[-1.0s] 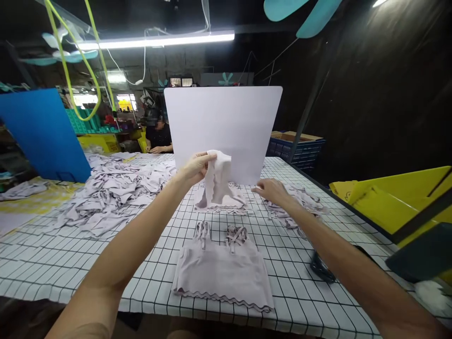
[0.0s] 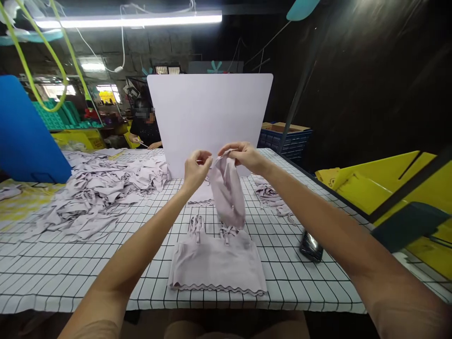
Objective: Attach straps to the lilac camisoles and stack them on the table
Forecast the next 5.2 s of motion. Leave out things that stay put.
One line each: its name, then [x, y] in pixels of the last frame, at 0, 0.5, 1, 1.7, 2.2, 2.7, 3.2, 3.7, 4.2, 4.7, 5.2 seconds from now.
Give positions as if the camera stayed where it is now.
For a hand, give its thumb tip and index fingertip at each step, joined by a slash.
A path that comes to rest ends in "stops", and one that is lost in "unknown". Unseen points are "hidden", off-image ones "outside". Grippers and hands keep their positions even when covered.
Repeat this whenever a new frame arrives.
lilac camisole: [227, 190] [221, 176] [239, 183] [228, 176] [214, 171] [217, 227] [214, 197] [199, 199] [210, 187] [215, 214] [217, 252]
left hand: [217, 159]/[215, 159] [220, 167]/[219, 169] [216, 156]/[211, 163] [185, 161]/[179, 171] [182, 164]/[182, 159] [185, 225]/[183, 227] [188, 185]/[184, 184] [205, 174]/[201, 179] [199, 161]/[195, 163] [182, 209]/[180, 207] [179, 260]/[183, 262]
right hand: [226, 157]/[219, 157] [231, 153]/[238, 156] [235, 148]/[237, 150] [267, 145]/[271, 150] [246, 172]/[254, 173] [247, 226]/[256, 225] [244, 196]/[250, 192] [210, 189]/[206, 177] [227, 192]/[226, 192] [247, 213]/[250, 215] [261, 263]/[257, 268]

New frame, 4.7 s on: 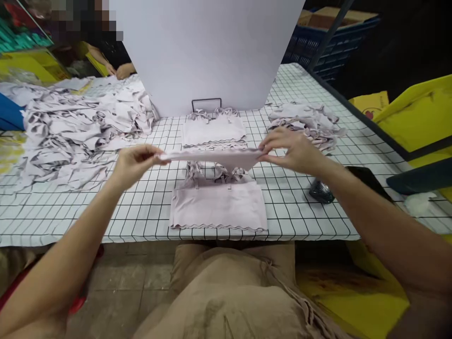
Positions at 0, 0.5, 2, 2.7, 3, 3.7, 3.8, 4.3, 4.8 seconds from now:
lilac camisole: [214, 158] [217, 196] [221, 206] stops
left hand: [168, 155]/[166, 153] [175, 208]/[180, 209] [193, 174]/[191, 176] [193, 177]/[198, 182] [192, 187]/[196, 187] [200, 193]/[196, 190] [201, 192]/[197, 188] [206, 193]/[204, 195] [206, 194]/[203, 197]
right hand: [257, 156]/[260, 158] [266, 207]/[261, 211] [208, 145]/[203, 148] [205, 179]/[198, 180] [197, 182]/[188, 180] [202, 181]/[203, 184] [204, 182]/[204, 186] [205, 184]/[209, 191] [202, 186]/[209, 191]

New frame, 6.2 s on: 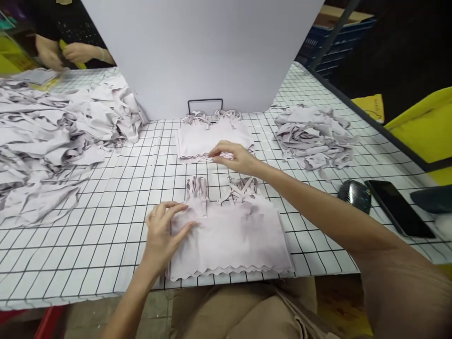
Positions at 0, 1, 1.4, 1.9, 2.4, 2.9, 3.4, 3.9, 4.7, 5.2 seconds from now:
left hand: [193, 220]/[189, 210] [269, 187]/[256, 189] [266, 156]/[253, 159] [280, 189]/[271, 188] [246, 203]/[238, 200] [259, 230]/[253, 226] [281, 234]/[274, 227] [266, 209]/[276, 214] [270, 221]/[269, 227] [273, 207]/[267, 208]
right hand: [215, 160]/[211, 161] [252, 196]/[251, 205] [256, 201]/[256, 210] [278, 183]/[268, 180] [267, 200]/[262, 201] [249, 198]/[248, 200] [291, 214]/[288, 215] [280, 229]/[272, 226] [276, 228]/[265, 223] [275, 199]/[269, 191]

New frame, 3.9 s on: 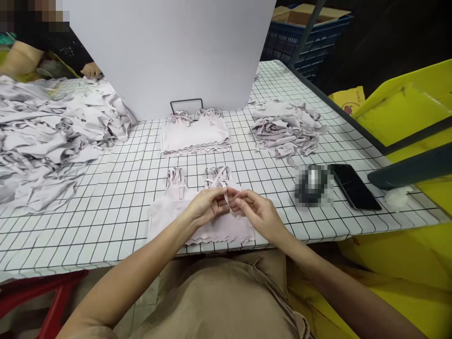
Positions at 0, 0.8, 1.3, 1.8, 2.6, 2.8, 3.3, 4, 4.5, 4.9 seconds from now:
left hand: [228, 189]/[234, 192] [222, 195]/[227, 202] [224, 183]/[222, 185] [217, 202]/[213, 196] [218, 204]/[217, 206] [218, 203]/[215, 207] [218, 205]/[214, 207] [178, 174]/[196, 167] [199, 198]/[208, 165] [240, 235]/[245, 190]
right hand: [232, 201]/[230, 202] [225, 199]/[223, 198] [223, 176]/[224, 172] [220, 185]/[218, 188] [218, 196]/[219, 202] [215, 196]/[219, 201] [213, 187]/[217, 189] [210, 168]/[208, 169] [207, 192]/[208, 196] [244, 161]/[240, 164]

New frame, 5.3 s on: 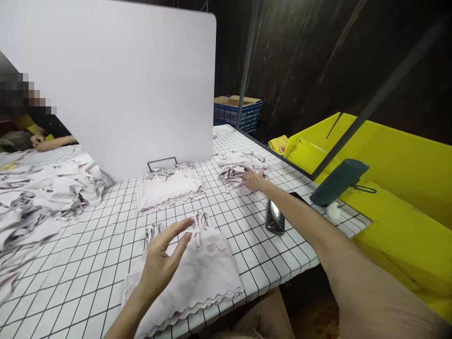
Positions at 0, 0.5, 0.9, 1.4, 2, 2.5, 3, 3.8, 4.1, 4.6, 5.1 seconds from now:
lilac camisole: [245, 171] [269, 156] [206, 193] [146, 257] [140, 288] [150, 251] [205, 310] [132, 310] [149, 272] [174, 255] [166, 240]
left hand: [189, 239]/[193, 224] [195, 228]/[197, 217] [211, 200]/[205, 179] [169, 215]/[167, 202] [132, 216]/[148, 204] [130, 235]/[129, 225] [60, 307]/[112, 283] unknown
right hand: [241, 177]/[242, 172] [263, 113]/[262, 121] [206, 130]/[207, 129] [150, 181]/[152, 160] [161, 246]/[162, 236] [174, 186]/[167, 189] unknown

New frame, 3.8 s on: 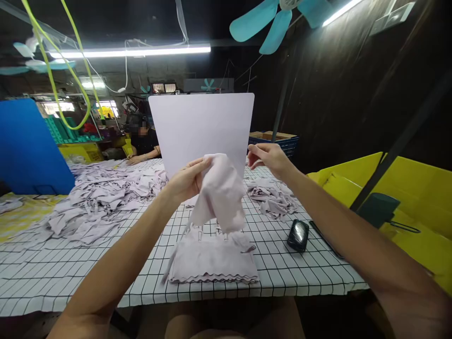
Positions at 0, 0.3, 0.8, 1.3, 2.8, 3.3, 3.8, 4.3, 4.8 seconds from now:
lilac camisole: [220, 193] [220, 195] [228, 193] [225, 187] [211, 215] [213, 249] [214, 256] stops
left hand: [213, 159]/[216, 163] [209, 162]/[210, 165] [208, 161]/[205, 168] [189, 172]/[188, 178] [181, 210]/[183, 211] [175, 260]/[185, 257] [174, 243]/[182, 239] [185, 208]/[186, 207] [187, 201]/[190, 208]
right hand: [246, 147]/[248, 162] [231, 169]/[226, 173] [242, 189]/[237, 186] [257, 164]/[260, 168] [242, 213]/[242, 215] [252, 252]/[249, 256] [239, 249]/[230, 232] [192, 208]/[192, 209] [190, 207]/[190, 209]

